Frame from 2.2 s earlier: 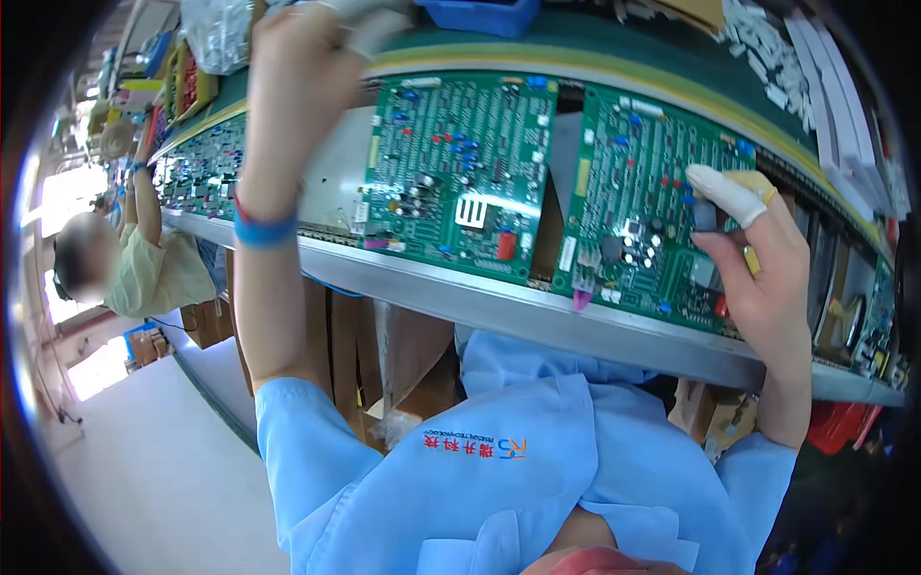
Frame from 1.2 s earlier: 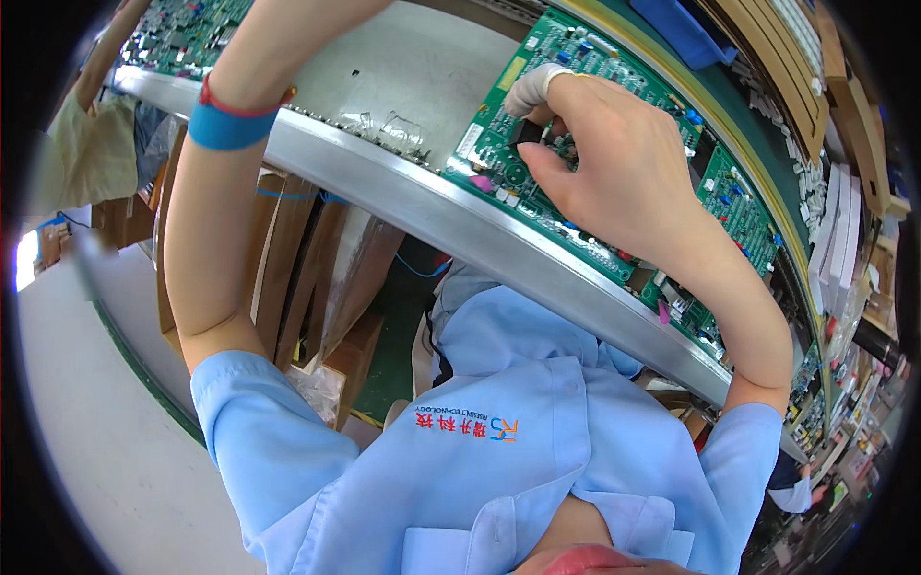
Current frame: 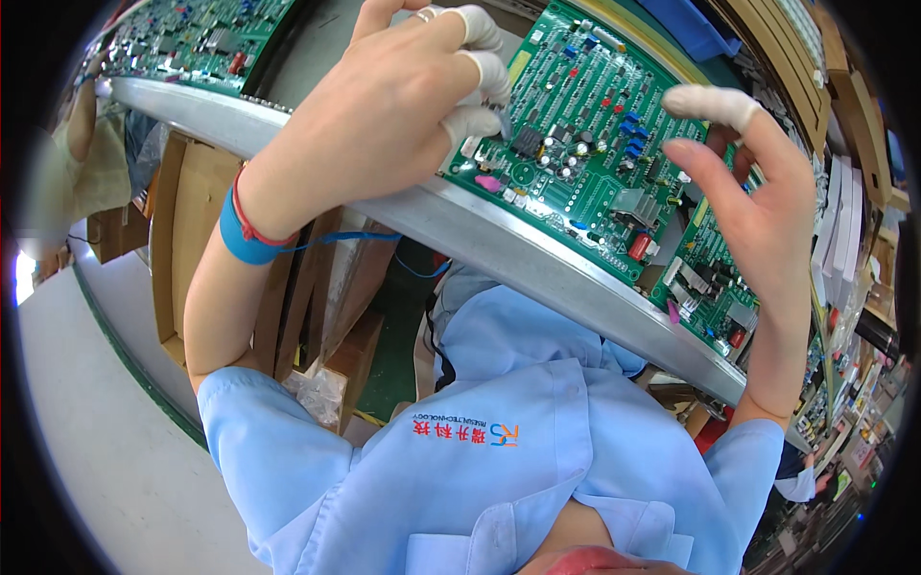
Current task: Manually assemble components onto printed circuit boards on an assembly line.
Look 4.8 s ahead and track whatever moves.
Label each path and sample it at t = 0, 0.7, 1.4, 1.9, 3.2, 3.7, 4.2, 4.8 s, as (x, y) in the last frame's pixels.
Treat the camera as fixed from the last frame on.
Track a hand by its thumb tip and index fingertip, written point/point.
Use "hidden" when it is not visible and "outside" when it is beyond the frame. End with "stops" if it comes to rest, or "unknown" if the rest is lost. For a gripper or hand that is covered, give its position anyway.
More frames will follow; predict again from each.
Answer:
small silver heat sink: (497, 122) (501, 136) (529, 156) stops
black cylindrical capacitor: hidden hidden hidden hidden hidden (764, 298) (710, 307) (712, 310)
black cylindrical capacitor: hidden hidden hidden hidden (893, 200) (781, 302) (764, 318) (741, 337)
white ceramic resistor: hidden hidden hidden hidden hidden (739, 14) (730, 233) (722, 298)
white ceramic resistor: hidden hidden hidden hidden hidden hidden (706, 207) (706, 259)
left hand: (494, 114)/(512, 96) (462, 134)/(487, 118) (539, 61)/(562, 45) outside unknown
right hand: (680, 152)/(672, 104) (742, 199)/(746, 170) (864, 122)/(869, 130) (828, 76)/(827, 77) unknown

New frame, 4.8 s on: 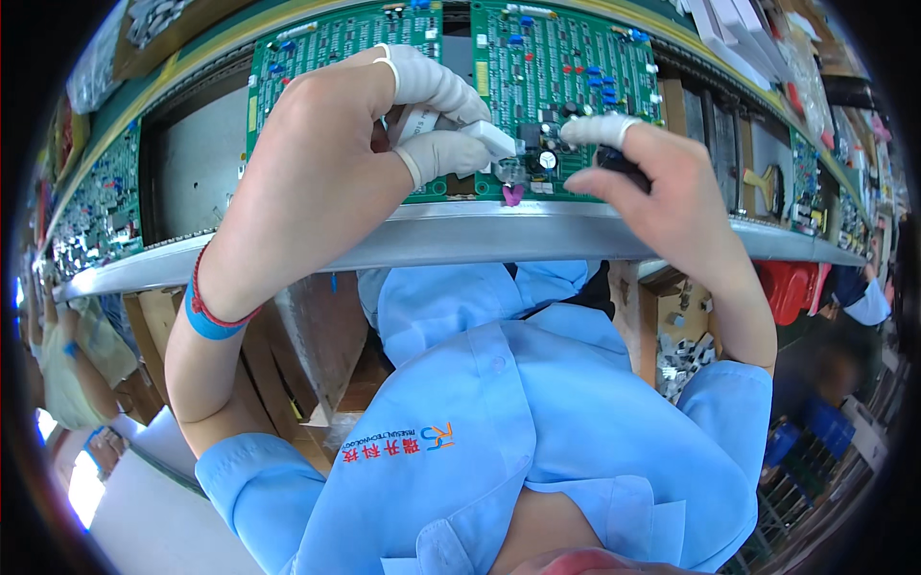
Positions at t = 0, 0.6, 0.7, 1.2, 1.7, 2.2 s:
black cylindrical capacitor: (619, 165) (703, 184) (698, 187) (670, 183) (355, 158) (296, 182)
white ceramic resistor: (492, 141) (486, 150) (483, 147) (494, 165) hidden hidden
left hand: (460, 160)/(463, 122) (562, 173)/(558, 151) (560, 170)/(555, 149) (535, 175)/(548, 148) (224, 153)/(243, 116) (184, 205)/(183, 171)
right hand: (578, 180)/(584, 143) (687, 188)/(676, 162) (684, 193)/(674, 169) (673, 204)/(653, 162) (383, 163)/(361, 136) (303, 185)/(308, 164)

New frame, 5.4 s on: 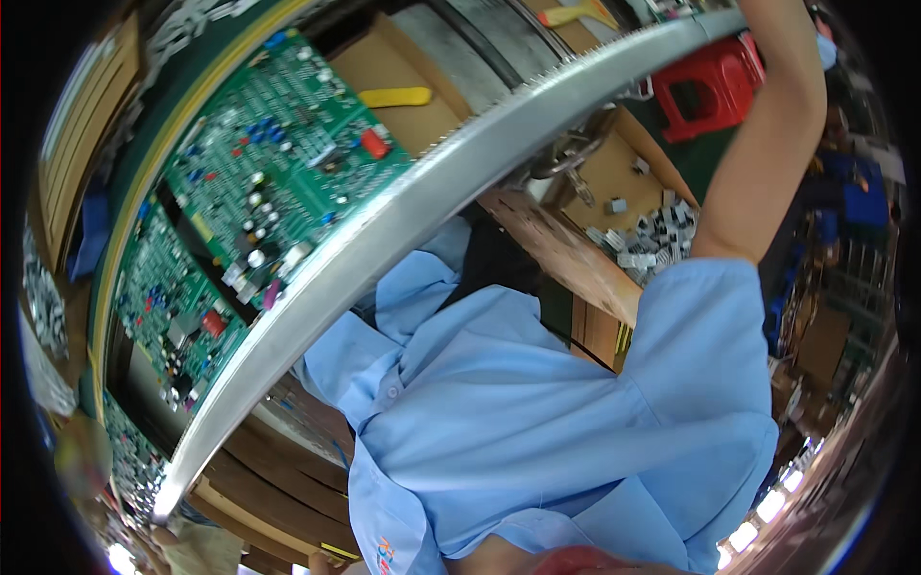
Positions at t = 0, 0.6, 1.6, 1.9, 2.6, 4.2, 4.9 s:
yellow and black transformer: hidden hidden (223, 541) (195, 480) (201, 436) hidden (304, 224)
finned aluminium heat sink: hidden (643, 176) (305, 222) (293, 214) (307, 222) hidden hidden
finned aluminium heat sink: hidden hidden hidden hidden hidden (642, 172) outside
left hand: (274, 513)/(277, 511) (298, 560)/(300, 554) (232, 564)/(203, 535) (210, 509)/(166, 464) (221, 472)/(171, 402) (299, 204)/(294, 182) (330, 536)/(328, 535)
right hand: outside (636, 182)/(643, 169) (333, 215)/(283, 198) (323, 213)/(279, 191) (333, 213)/(294, 210) (628, 175)/(643, 166) outside

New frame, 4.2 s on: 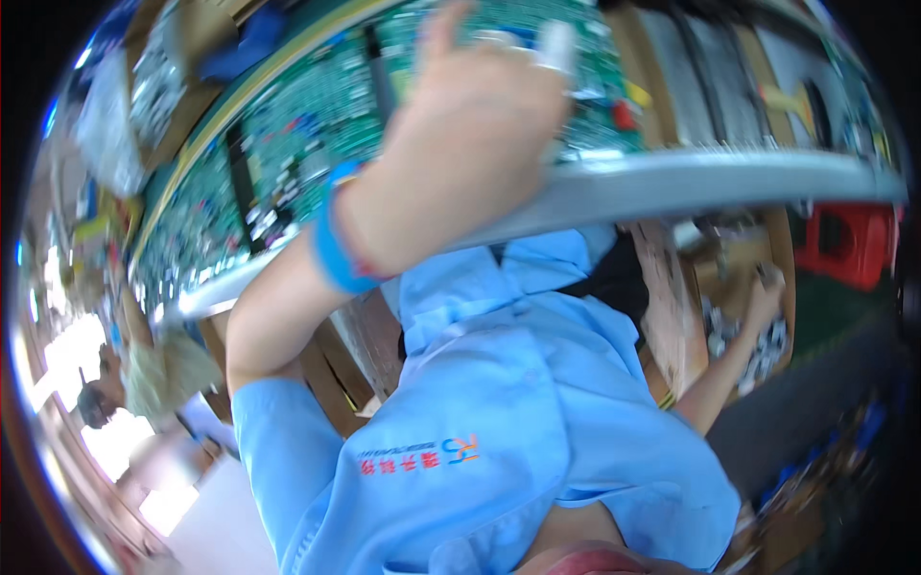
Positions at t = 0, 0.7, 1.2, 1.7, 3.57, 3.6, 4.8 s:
yellow and black transformer: hidden (312, 422) (313, 418) (313, 431) (264, 307) (264, 307) (266, 295)
finned aluminium heat sink: (770, 276) outside (294, 180) (272, 157) (313, 200) stops
left hand: (519, 117)/(525, 96) (311, 420)/(309, 417) (308, 418)/(306, 413) (314, 430)/(306, 425) (280, 328)/(254, 284) (281, 327)/(254, 283) (287, 318)/(254, 270)
right hand: (758, 271)/(773, 271) outside (300, 184)/(270, 162) (253, 153)/(254, 141) (332, 199)/(303, 189) (332, 198)/(303, 189) (333, 199)/(324, 192)

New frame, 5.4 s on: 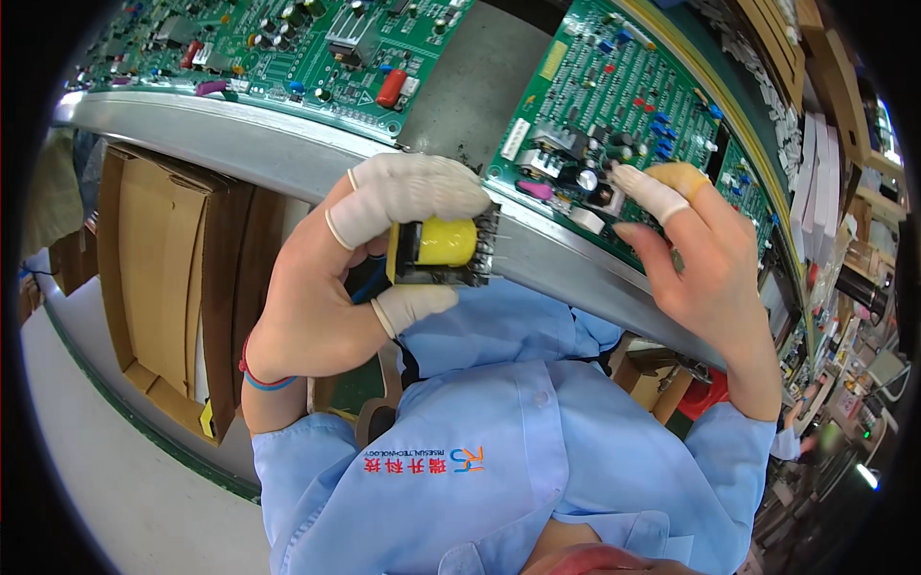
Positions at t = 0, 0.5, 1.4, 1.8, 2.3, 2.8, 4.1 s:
yellow and black transformer: (443, 244) (444, 253) (436, 255) (444, 266) (446, 258) (435, 249) (694, 234)
finned aluminium heat sink: (609, 197) (637, 219) (650, 210) (659, 232) (661, 249) (638, 238) hidden
left hand: (445, 299)/(474, 207) (452, 319)/(463, 215) (441, 331)/(446, 210) (455, 319)/(462, 219) (451, 308)/(463, 231) (447, 329)/(455, 221) (631, 225)/(750, 183)
right hand: (629, 233)/(622, 181) (635, 239)/(629, 180) (649, 223)/(619, 173) (656, 242)/(632, 185) (652, 249)/(628, 190) (640, 242)/(624, 182) unknown

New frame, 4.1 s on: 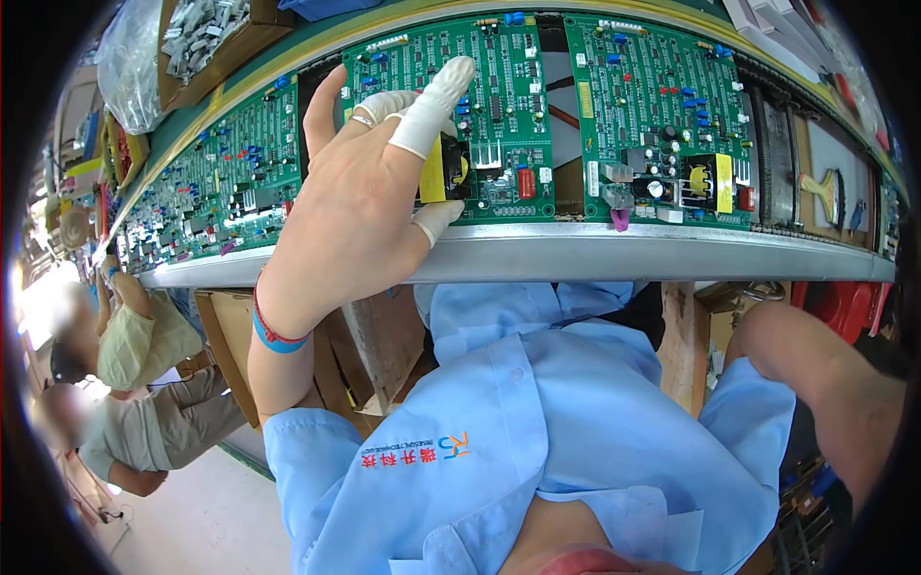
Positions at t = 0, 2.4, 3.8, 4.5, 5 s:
green circuit board: (453, 122) (453, 122) (581, 98) (784, 155) (843, 167)
green circuit board: (662, 126) (662, 126) (783, 134) (854, 198) hidden
green circuit board: (266, 165) (266, 165) (266, 165) (266, 165) (289, 156)
yellow and black transformer: (446, 170) (593, 137) (848, 217) stops
left hand: (414, 202)/(439, 78) (589, 178)/(604, 116) (328, 205)/(300, 158) (264, 203)/(253, 177) (205, 174)/(195, 159)

